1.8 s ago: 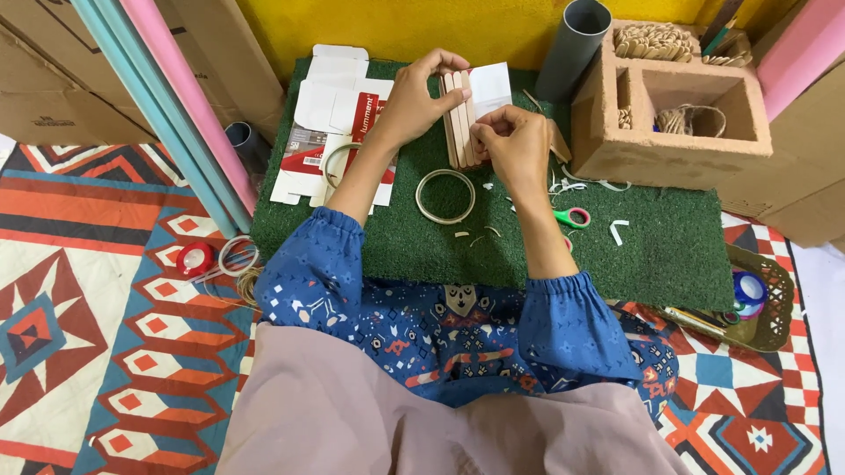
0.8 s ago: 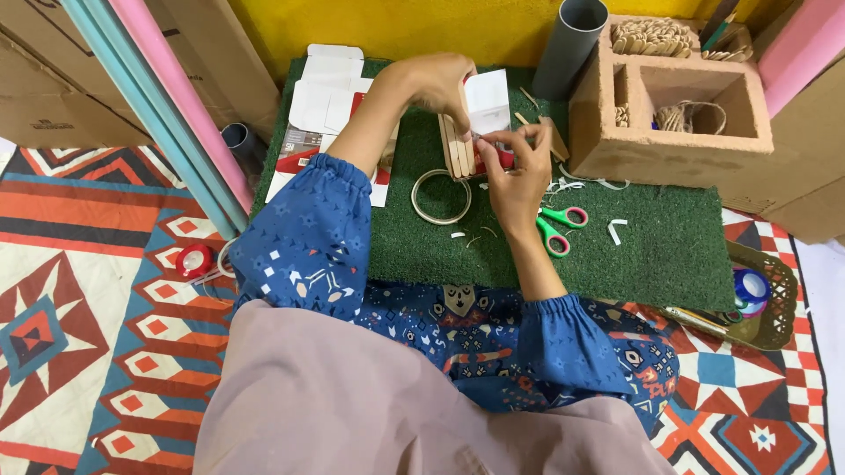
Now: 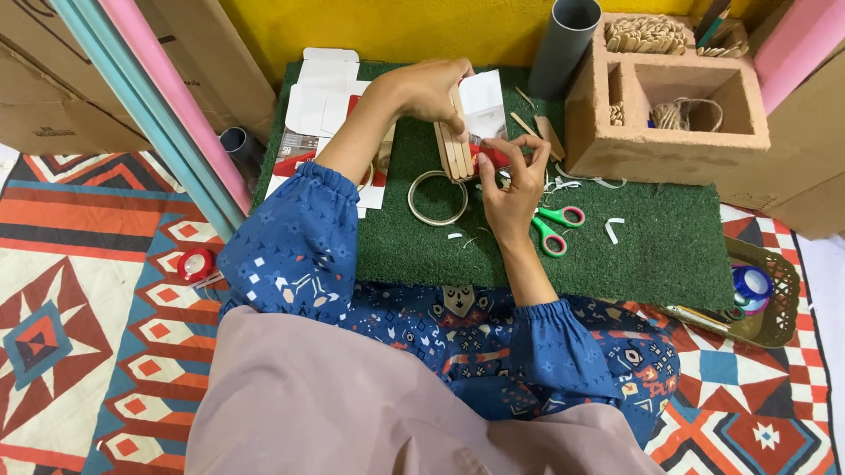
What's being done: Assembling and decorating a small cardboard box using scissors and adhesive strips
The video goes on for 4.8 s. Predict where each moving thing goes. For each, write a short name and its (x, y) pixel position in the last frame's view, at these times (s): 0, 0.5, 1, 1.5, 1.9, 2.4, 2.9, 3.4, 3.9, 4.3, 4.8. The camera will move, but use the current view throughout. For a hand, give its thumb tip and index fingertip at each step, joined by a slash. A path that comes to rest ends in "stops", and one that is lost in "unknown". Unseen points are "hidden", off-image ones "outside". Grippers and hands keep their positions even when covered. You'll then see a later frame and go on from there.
small red and white cardboard box: (474, 125) (470, 118) (472, 117) (468, 118) (469, 117) (463, 109) (474, 114) stops
thin white tape roll: (437, 198) (437, 198) (437, 198) (437, 198) (437, 198) (437, 198) (437, 198) (436, 201) (473, 208) (515, 239) (505, 232)
wooden craft stick: (463, 129) (459, 122) (460, 125) (456, 121) (457, 117) (451, 92) (463, 94) stops
left hand: (454, 143)/(462, 85) (458, 74)/(455, 78) (448, 82)/(451, 79) (448, 73)/(454, 80) (450, 71)/(460, 48) (452, 140)/(434, 105) (445, 143)/(434, 111) (466, 214)/(456, 208) (482, 214)/(487, 207) (520, 231)/(528, 215) (507, 235)/(511, 219)
right hand: (481, 157)/(489, 141) (475, 157)/(485, 139) (443, 148)/(457, 116) (471, 159)/(461, 147) (479, 160)/(471, 129) (495, 144)/(495, 112) (500, 153)/(505, 122) (538, 212)/(531, 201) (513, 225)/(517, 207) (523, 211)/(510, 194) (517, 202)/(500, 186)

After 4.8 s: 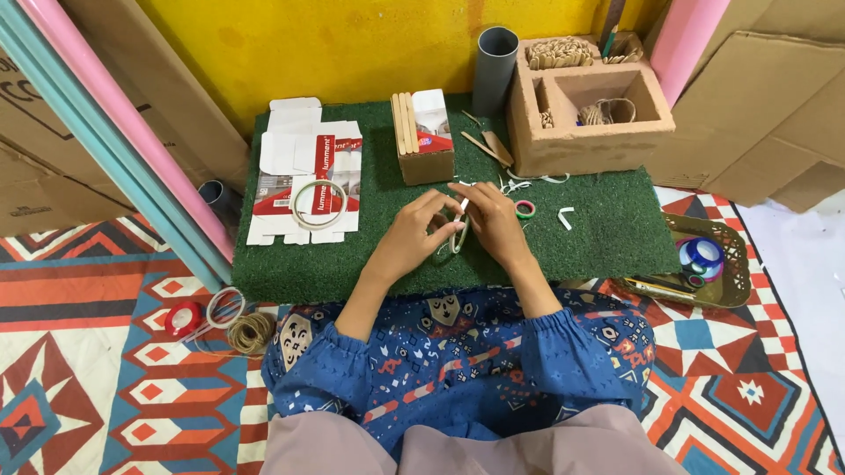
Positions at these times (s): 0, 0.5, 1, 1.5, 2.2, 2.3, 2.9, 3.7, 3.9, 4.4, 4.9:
thin white tape roll: (459, 226) (458, 220) (442, 213) (444, 210) (443, 206) (441, 205) (436, 213) stops
green and pink scissors: (510, 214) (510, 214) (505, 214) (511, 207) (494, 213) (493, 212) (505, 212) stops
short white adhesive strip: hidden hidden hidden hidden hidden hidden hidden (565, 125) (580, 97) (575, 73) (574, 75)
left hand: (460, 226)/(462, 213) (453, 220)/(442, 204) (449, 209)/(437, 185) (451, 209)/(444, 180) (456, 216)/(458, 185) (451, 216)/(457, 184) (448, 231)/(450, 201) (524, 120)/(531, 105) (531, 71)/(539, 59) (532, 46)/(535, 40) (525, 44)/(526, 42)
right hand: (468, 201)/(450, 189) (487, 205)/(480, 181) (532, 232)/(527, 212) (522, 230)/(523, 188) (512, 227)/(502, 209) (510, 230)/(502, 205) (514, 224)/(516, 198) (562, 125)/(560, 124) (577, 107)/(580, 95) (575, 85)/(576, 71) (573, 87)/(575, 73)

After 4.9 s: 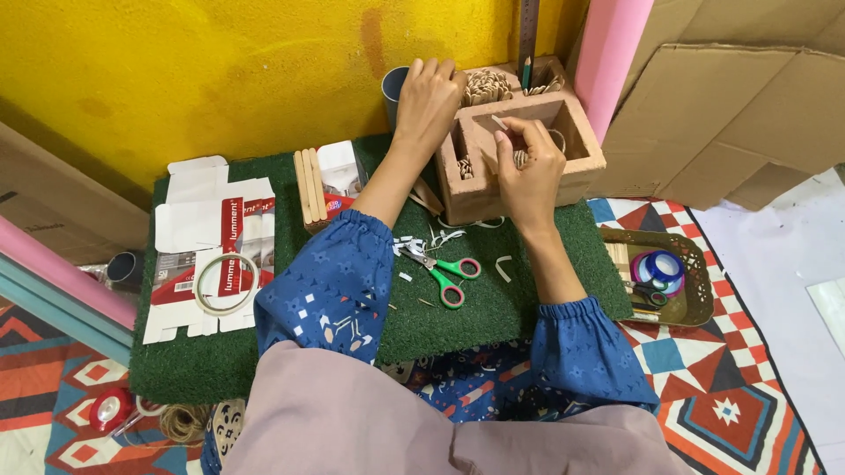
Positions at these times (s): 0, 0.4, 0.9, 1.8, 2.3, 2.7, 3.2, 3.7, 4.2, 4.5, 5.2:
wooden craft stick: hidden hidden (461, 86) (371, 255) (356, 271) (358, 271) (361, 271) (361, 272) (360, 264) (367, 264) (369, 266)
short white adhesive strip: (500, 124) (499, 126) (502, 127) (395, 262) (365, 271) (362, 272) (365, 269) (368, 266) (371, 263) (384, 262) (381, 267)
left hand: (450, 82)/(452, 79) (453, 93)/(456, 88) (451, 71)/(464, 64) (382, 270)/(382, 263) (358, 271)/(368, 264) (358, 272)/(371, 272) (366, 273)/(374, 269) (362, 272)/(370, 272) (351, 268)/(361, 262) (360, 266)/(368, 262) (354, 263)/(372, 271)
right hand: (501, 137)/(501, 121) (501, 139)/(500, 125) (503, 140)/(502, 127) (395, 275)/(398, 264) (373, 274)/(370, 281) (376, 270)/(367, 279) (374, 270)/(370, 280) (369, 267)/(374, 276) (382, 262)/(402, 264) (366, 267)/(386, 254) (383, 266)/(384, 267)

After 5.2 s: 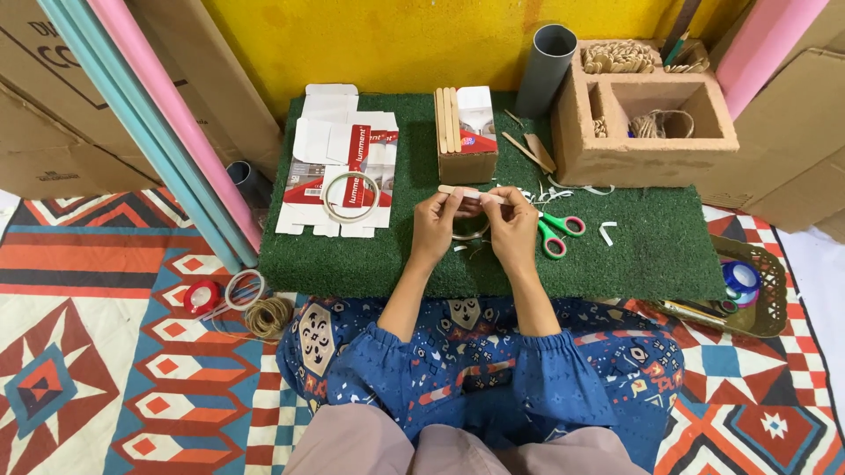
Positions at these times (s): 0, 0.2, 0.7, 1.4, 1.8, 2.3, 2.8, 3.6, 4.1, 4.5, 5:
wooden craft stick: (473, 194) (475, 193) (479, 187) (483, 192) (483, 192) (483, 195) (485, 190) (477, 186) (464, 193) (478, 185) (516, 151)
left hand: (463, 187)/(475, 199) (463, 189)/(469, 186) (464, 193)/(463, 194) (470, 198)/(468, 198) (471, 199)/(467, 203) (471, 199)/(467, 203) (476, 198)/(470, 204) (460, 191)/(458, 198) (454, 190)/(453, 194) (436, 164)/(439, 175) (457, 92)/(460, 87)
right hand: (484, 198)/(484, 199) (491, 196)/(486, 196) (478, 189)/(477, 178) (482, 193)/(480, 186) (482, 195)/(481, 188) (487, 197)/(481, 189) (481, 195)/(482, 193) (516, 190)/(517, 189) (488, 200)/(488, 187) (496, 191)/(489, 189) (518, 179)/(519, 170)

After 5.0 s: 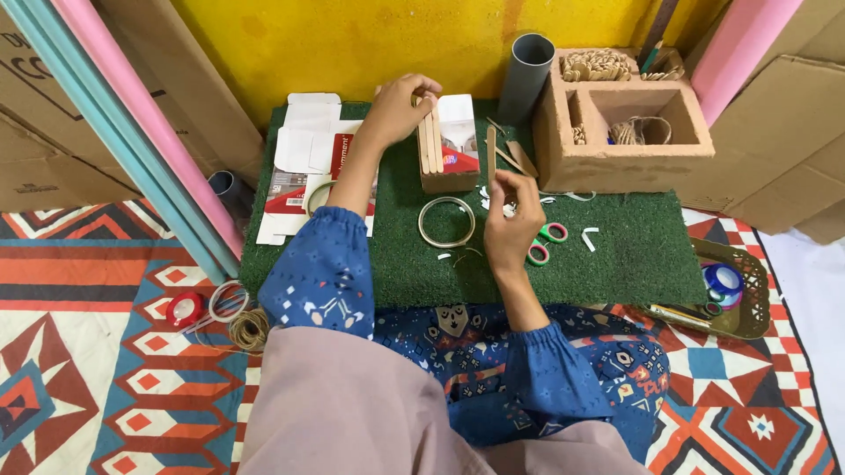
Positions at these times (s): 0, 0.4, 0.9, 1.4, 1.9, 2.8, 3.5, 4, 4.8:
small red and white cardboard box: (449, 142) (439, 149) (438, 150) (440, 151) (440, 153) stops
wooden craft stick: (437, 136) (430, 151) (426, 155) (428, 155) (427, 157) (430, 164) stops
wooden craft stick: (491, 157) (443, 149) (436, 153) (439, 152) (441, 156) (442, 163) stops
left hand: (434, 100)/(437, 94) (420, 121)/(432, 105) (432, 122)/(433, 110) (433, 128)/(432, 113) (432, 132)/(432, 115) (443, 166)/(430, 143) (434, 172)/(431, 137) (433, 179)/(432, 142) (434, 140)/(424, 136)
right hand: (494, 185)/(495, 176) (454, 170)/(452, 168) (450, 170)/(448, 171) (449, 169)/(449, 158) (448, 172)/(448, 159) (454, 182)/(448, 168) (447, 205)/(449, 180) (442, 202)/(445, 181) (448, 198)/(447, 175)

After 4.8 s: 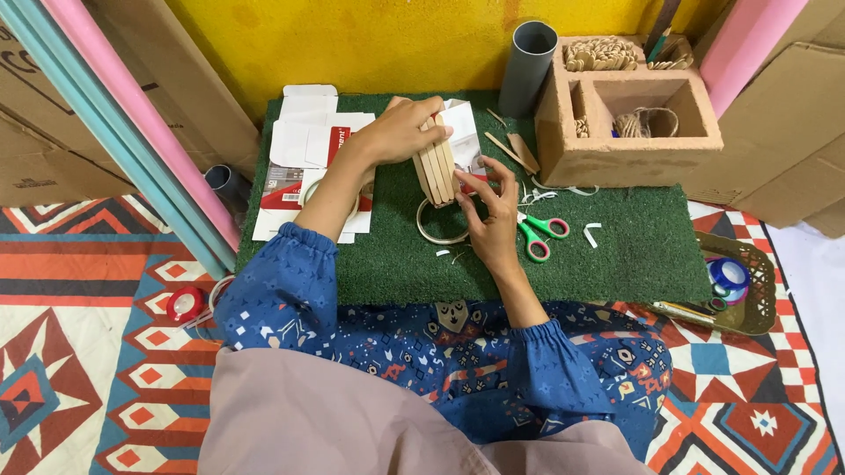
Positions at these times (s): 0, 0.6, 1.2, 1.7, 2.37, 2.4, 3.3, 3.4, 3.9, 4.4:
small red and white cardboard box: (449, 152) (448, 138) (439, 122) (446, 135) (446, 127) stops
wooden craft stick: (437, 158) (440, 144) (426, 105) (431, 125) stops
wooden craft stick: (446, 157) (448, 143) (433, 105) (443, 123) stops
wooden craft stick: hidden hidden hidden hidden hidden hidden hidden hidden (590, 44) (514, 174)
left hand: (442, 132)/(432, 128) (444, 123)/(444, 113) (419, 103)/(405, 95) (449, 173)/(417, 140) (494, 185)/(497, 171) (504, 182)/(508, 171) (576, 44)/(570, 42) (571, 33)/(567, 36) (591, 10)/(591, 2) (502, 157)/(499, 144)
right hand: (455, 192)/(455, 168) (474, 189)/(485, 155) (460, 171)/(463, 130) (473, 167)/(476, 137) (513, 198)/(511, 176) (521, 198)/(518, 176) (608, 73)/(610, 59) (609, 74)/(610, 59) (612, 75)/(621, 53) (518, 177)/(510, 173)

